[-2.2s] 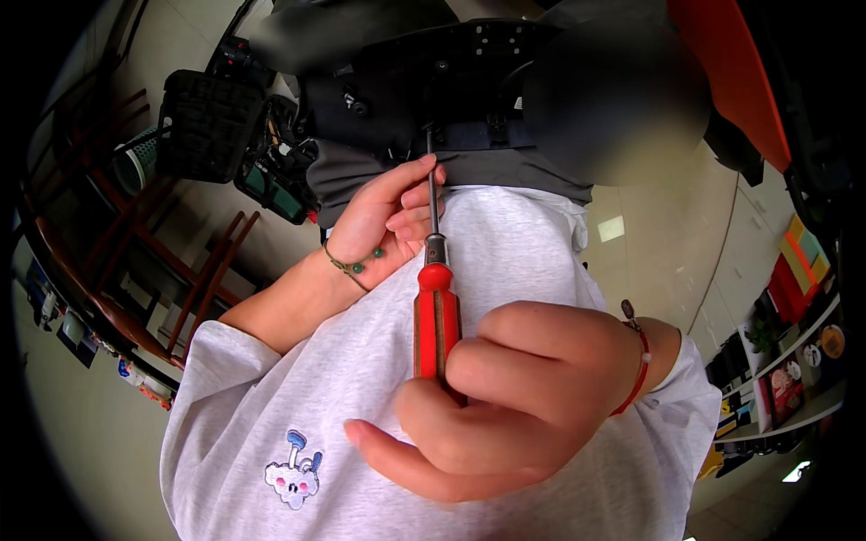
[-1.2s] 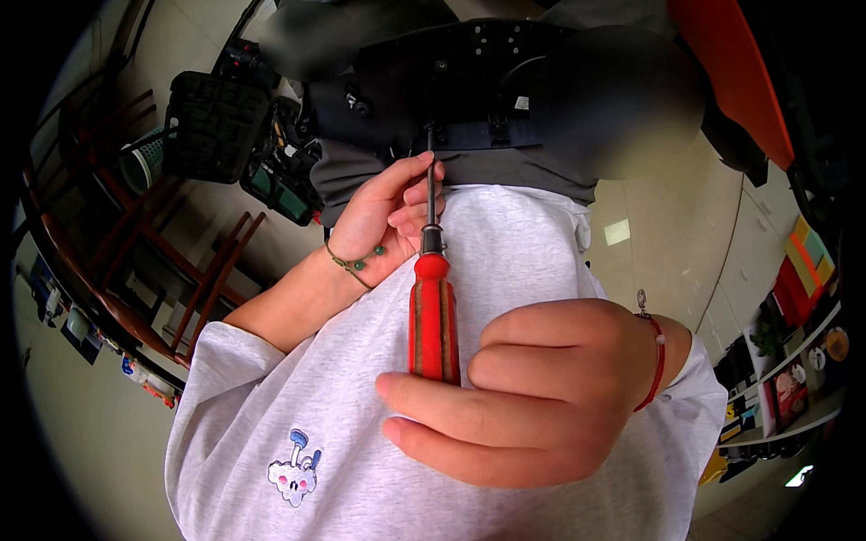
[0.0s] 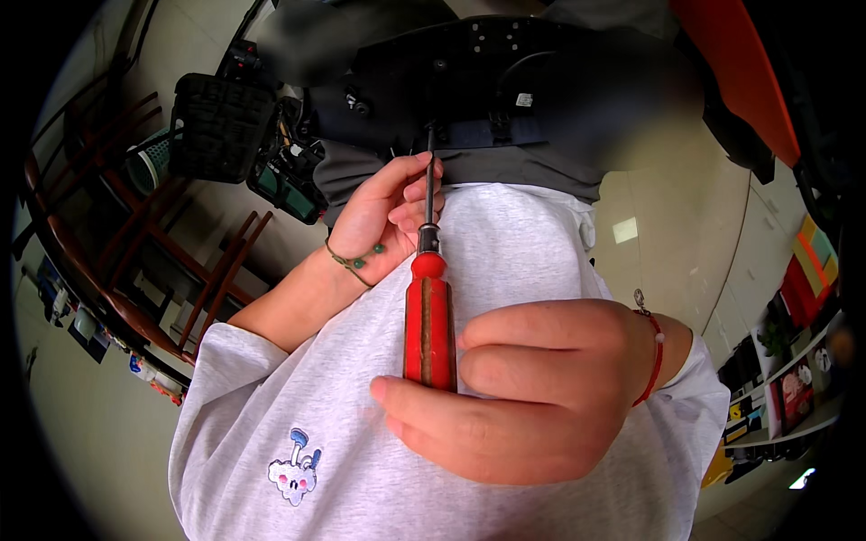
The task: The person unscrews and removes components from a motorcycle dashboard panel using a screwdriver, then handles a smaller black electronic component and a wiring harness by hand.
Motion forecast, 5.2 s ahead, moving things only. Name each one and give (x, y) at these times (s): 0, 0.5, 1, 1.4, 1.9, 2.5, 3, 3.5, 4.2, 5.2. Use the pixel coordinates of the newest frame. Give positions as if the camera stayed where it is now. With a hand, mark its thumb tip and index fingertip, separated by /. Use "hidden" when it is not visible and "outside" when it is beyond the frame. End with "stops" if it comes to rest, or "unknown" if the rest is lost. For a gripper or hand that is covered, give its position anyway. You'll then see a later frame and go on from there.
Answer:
red-handled screwdriver: (429, 270) (427, 274) (429, 267) (453, 282) (519, 263) (735, 227) hidden hidden hidden hidden
small silver screw: hidden hidden hidden (358, 169) hidden hidden hidden hidden hidden (317, 135)
left hand: (422, 152)/(432, 170) (422, 154)/(438, 167) (424, 152)/(437, 169) (410, 163)/(423, 178) (338, 112)/(341, 98) (343, 111)/(350, 96) (332, 118)/(334, 106) (324, 124)/(321, 111) (310, 143)/(302, 133) (323, 143)/(313, 129)
right hand: (443, 401)/(427, 414) (439, 389)/(408, 416) (429, 372)/(394, 387) (429, 335)/(443, 326) (474, 315)/(516, 294) (804, 255)/(778, 227) unknown

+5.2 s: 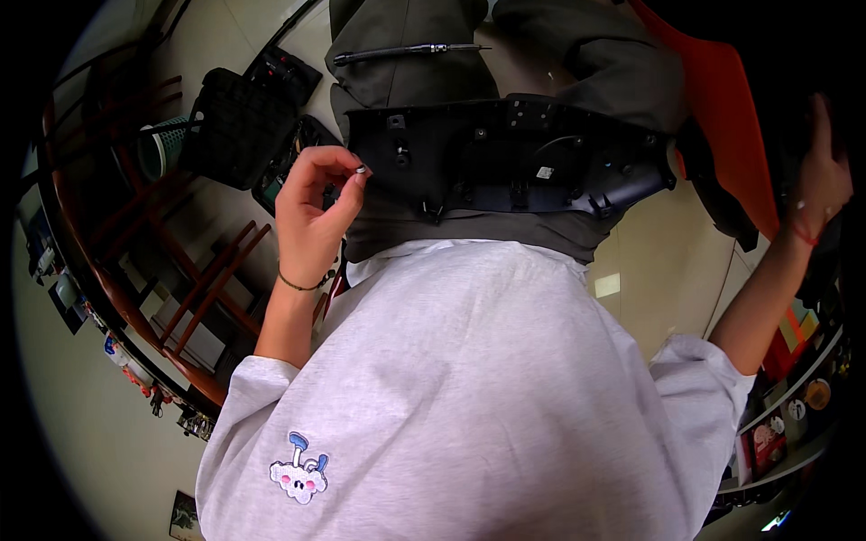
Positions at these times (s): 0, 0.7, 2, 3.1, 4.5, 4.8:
black L-shaped socket driver: (403, 51) hidden (584, 225) (535, 180) (538, 181) (547, 193)
small silver screw: (361, 170) (397, 185) (477, 196) (492, 136) (469, 130) (473, 131)
left hand: (365, 179)/(359, 163) (401, 197)/(396, 178) (467, 196)/(490, 184) (486, 136)/(518, 134) (499, 132)/(525, 145) (494, 134)/(519, 147)
right hand: (760, 80)/(758, 58) outside (617, 238)/(630, 223) (546, 214)/(552, 202) (528, 222)/(522, 180) (517, 202)/(520, 162)

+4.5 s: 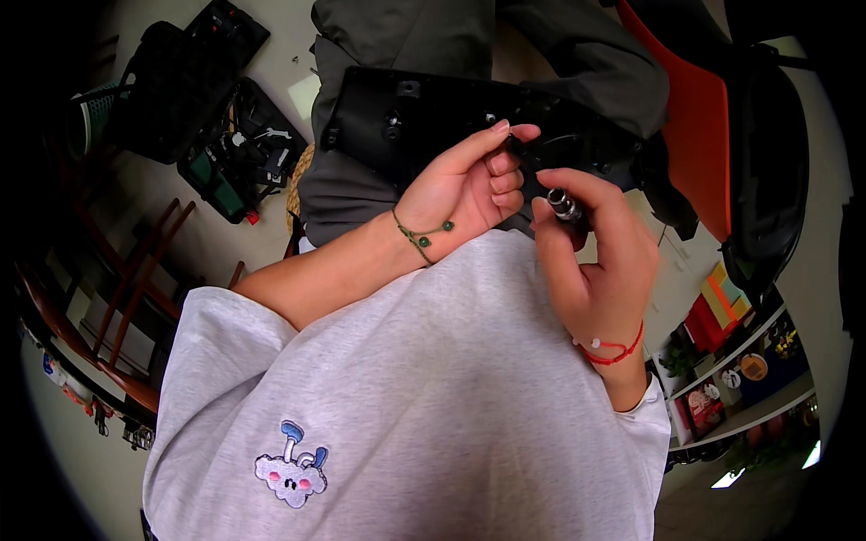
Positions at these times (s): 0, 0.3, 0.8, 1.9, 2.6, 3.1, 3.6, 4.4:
left hand: (500, 120)/(526, 137) (493, 120)/(521, 138) (510, 122)/(531, 148) (490, 118)/(496, 164) (501, 121)/(524, 154) (500, 126)/(506, 163) (490, 114)/(484, 165) (503, 132)/(508, 161)
right hand: (539, 220)/(548, 181) (523, 196)/(542, 160) (500, 178)/(527, 154) (498, 183)/(508, 147) (503, 184)/(535, 161) (497, 187)/(535, 154) (505, 178)/(513, 146) (496, 182)/(524, 144)

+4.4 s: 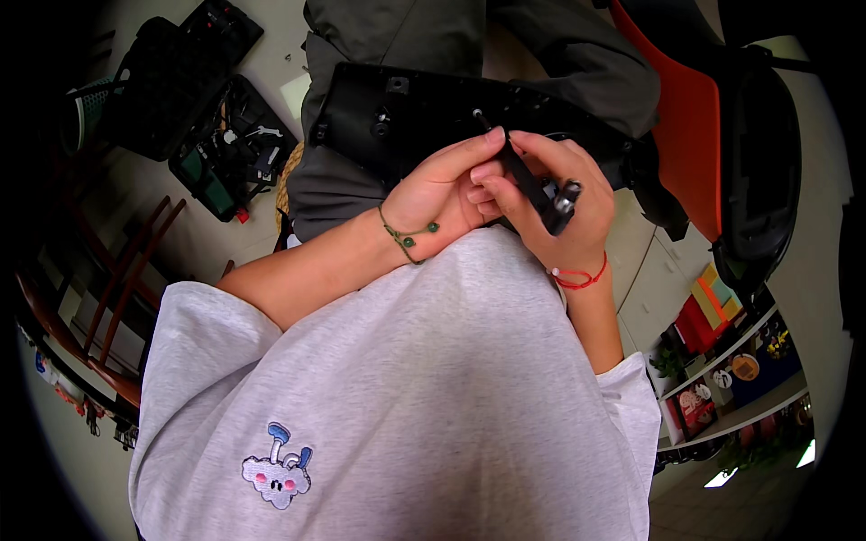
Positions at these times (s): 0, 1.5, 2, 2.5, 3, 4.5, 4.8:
black L-shaped socket driver: (526, 180) (539, 166) (514, 169) (534, 178) (514, 204) (557, 213) (545, 205)
left hand: (492, 129)/(496, 158) (494, 130)/(494, 159) (483, 126)/(511, 148) (419, 174)/(428, 162) (371, 112)/(372, 93) (361, 117)/(368, 104) (349, 127)/(366, 115)
right hand: (483, 179)/(512, 141) (499, 194)/(530, 150) (487, 196)/(528, 176) (514, 200)/(534, 186) (496, 215)/(517, 209) (542, 215)/(559, 205) (532, 212)/(545, 198)

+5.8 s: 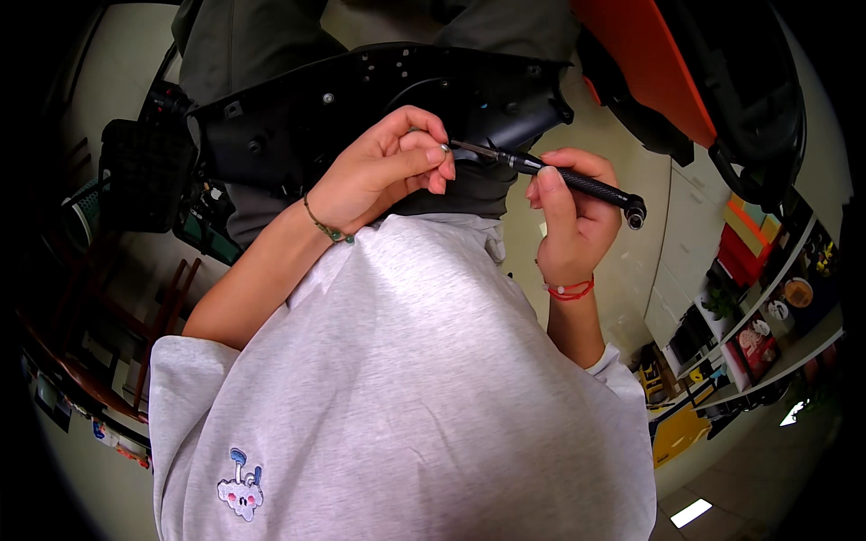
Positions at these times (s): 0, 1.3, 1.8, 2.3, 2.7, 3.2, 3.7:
black L-shaped socket driver: (566, 177) (544, 196) (513, 156) (509, 142) (520, 133) (518, 130) (509, 125)
small silver screw: (445, 146) (452, 128) (452, 86) (446, 85) stops
left hand: (438, 149)/(447, 137) (436, 126)/(457, 119) (445, 91)/(477, 91) (441, 100)/(477, 91) (453, 92)/(483, 108) (463, 87)/(483, 109) (465, 84)/(487, 112)
right hand: (534, 177)/(546, 155) (498, 189)/(534, 173) (485, 148)/(508, 132) (474, 134)/(499, 119) (477, 121)/(501, 107) (484, 127)/(500, 103) (472, 130)/(498, 98)

